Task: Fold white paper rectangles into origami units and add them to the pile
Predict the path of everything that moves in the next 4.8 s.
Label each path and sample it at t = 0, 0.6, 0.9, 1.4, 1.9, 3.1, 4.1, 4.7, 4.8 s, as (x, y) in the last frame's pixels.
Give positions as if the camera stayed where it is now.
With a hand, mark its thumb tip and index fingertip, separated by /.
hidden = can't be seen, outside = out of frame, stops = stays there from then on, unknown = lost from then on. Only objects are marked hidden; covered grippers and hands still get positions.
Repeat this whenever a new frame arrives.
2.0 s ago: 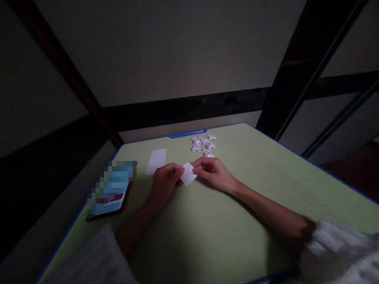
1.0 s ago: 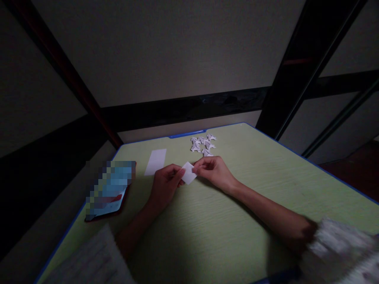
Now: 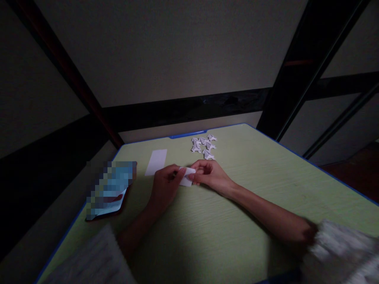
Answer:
left hand: (186, 170)/(185, 179) (188, 171)/(184, 181) (189, 169)/(190, 179) (194, 176)/(195, 182) (183, 167)/(185, 175) (192, 176)/(194, 182) (193, 175)/(194, 183) stops
right hand: (187, 178)/(190, 174) (188, 177)/(195, 179) (191, 169)/(195, 171) (190, 170)/(201, 179) (189, 176)/(191, 171) (191, 173)/(194, 173) (191, 171)/(195, 172) (190, 171)/(196, 176) (189, 173)/(195, 177)

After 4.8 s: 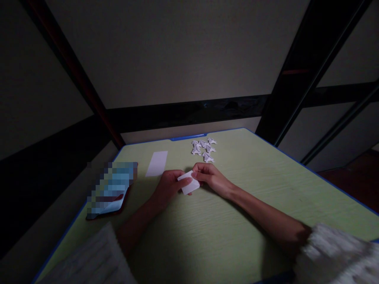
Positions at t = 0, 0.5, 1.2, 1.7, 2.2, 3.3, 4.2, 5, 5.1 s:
folded white paper square: (189, 182) (187, 175) (188, 175) (188, 175) (187, 174) (187, 173) (184, 174) stops
left hand: (194, 179)/(192, 186) (192, 175)/(191, 175) (193, 176)/(192, 177) (193, 178)/(193, 177) (191, 177)/(192, 175) (192, 175)/(192, 174) (188, 173)/(189, 179) (192, 176)/(193, 181) (191, 174)/(192, 180)
right hand: (190, 175)/(195, 178) (190, 172)/(196, 175) (192, 176)/(194, 168) (192, 175)/(191, 173) (197, 176)/(193, 177) (189, 174)/(196, 175) (193, 170)/(196, 172) (189, 172)/(195, 176) (189, 172)/(195, 177)

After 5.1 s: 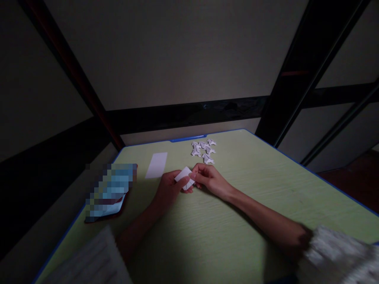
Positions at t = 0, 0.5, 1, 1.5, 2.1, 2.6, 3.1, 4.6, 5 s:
folded white paper square: (185, 178) (191, 186) (190, 183) (186, 176) (186, 176) (191, 182) (186, 179) (187, 176) (185, 174)
left hand: (191, 176)/(192, 182) (197, 186)/(195, 191) (195, 181)/(193, 186) (192, 175)/(192, 178) (192, 175)/(192, 178) (196, 180)/(197, 184) (191, 176)/(188, 182) (192, 175)/(191, 175) (189, 173)/(189, 172)
right hand: (189, 174)/(195, 178) (194, 179)/(199, 185) (195, 175)/(201, 184) (191, 179)/(198, 169) (192, 168)/(198, 176) (192, 175)/(199, 182) (190, 179)/(196, 176) (192, 177)/(195, 166) (196, 169)/(197, 167)

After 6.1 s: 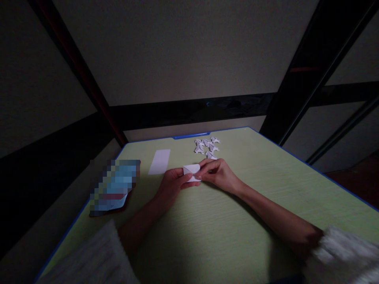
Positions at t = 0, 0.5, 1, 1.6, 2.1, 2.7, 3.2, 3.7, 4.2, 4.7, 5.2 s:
folded white paper square: (192, 173) (192, 172) (192, 172) (186, 171) (187, 171) (190, 175) (189, 174) (192, 181) (190, 175) (188, 172) (191, 178)
left hand: (196, 175)/(199, 172) (197, 175)/(199, 174) (196, 174)/(198, 172) (193, 171)/(193, 172) (193, 169)/(194, 171) (197, 174)/(196, 177) (196, 173)/(195, 176) (198, 180)/(199, 182) (195, 172)/(197, 174) (191, 169)/(192, 174) (194, 174)/(194, 180)
right hand: (196, 178)/(195, 177) (195, 175)/(196, 173) (197, 174)/(194, 176) (196, 173)/(199, 174) (196, 174)/(198, 175) (194, 172)/(198, 174) (194, 172)/(200, 179) (197, 177)/(203, 183) (197, 170)/(201, 174) (195, 177)/(197, 169) (197, 178)/(195, 176)

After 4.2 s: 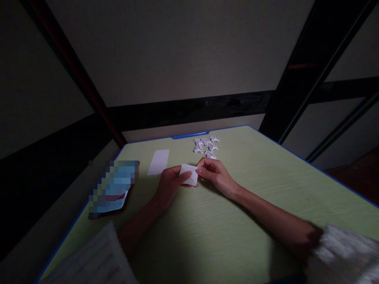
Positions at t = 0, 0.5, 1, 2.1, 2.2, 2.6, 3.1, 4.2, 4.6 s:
folded white paper square: (189, 175) (186, 172) (189, 178) (192, 178) (192, 178) (191, 178) (191, 180) (195, 184) (196, 193)
left hand: (193, 172)/(196, 174) (189, 169)/(191, 174) (193, 174)/(192, 180) (197, 175)/(197, 181) (197, 175)/(197, 179) (196, 175)/(197, 180) (196, 177)/(195, 183) (200, 181)/(200, 185) (203, 192)/(200, 196)
right hand: (195, 170)/(200, 174) (193, 177)/(195, 169) (195, 178)/(193, 176) (195, 170)/(196, 171) (195, 169)/(197, 171) (194, 170)/(198, 170) (192, 174)/(199, 177) (194, 173)/(201, 184) (190, 183)/(205, 191)

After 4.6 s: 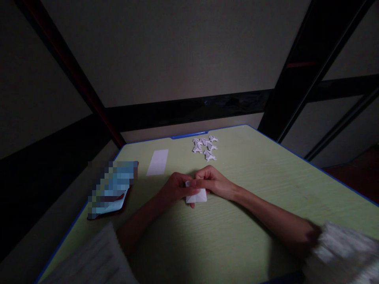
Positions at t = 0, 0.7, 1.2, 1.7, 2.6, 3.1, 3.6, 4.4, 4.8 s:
folded white paper square: (195, 192) (194, 185) (191, 174) (191, 173) (185, 167) stops
left hand: (203, 192)/(200, 195) (200, 185)/(199, 190) (193, 170)/(196, 172) (194, 173)/(194, 176) (188, 170)/(187, 175) (192, 171)/(191, 176) stops
right hand: (189, 183)/(204, 191) (191, 174)/(200, 185) (194, 173)/(200, 168) (192, 174)/(197, 168) (204, 160)/(206, 160) (194, 170)/(196, 168) (192, 172)/(193, 170) stops

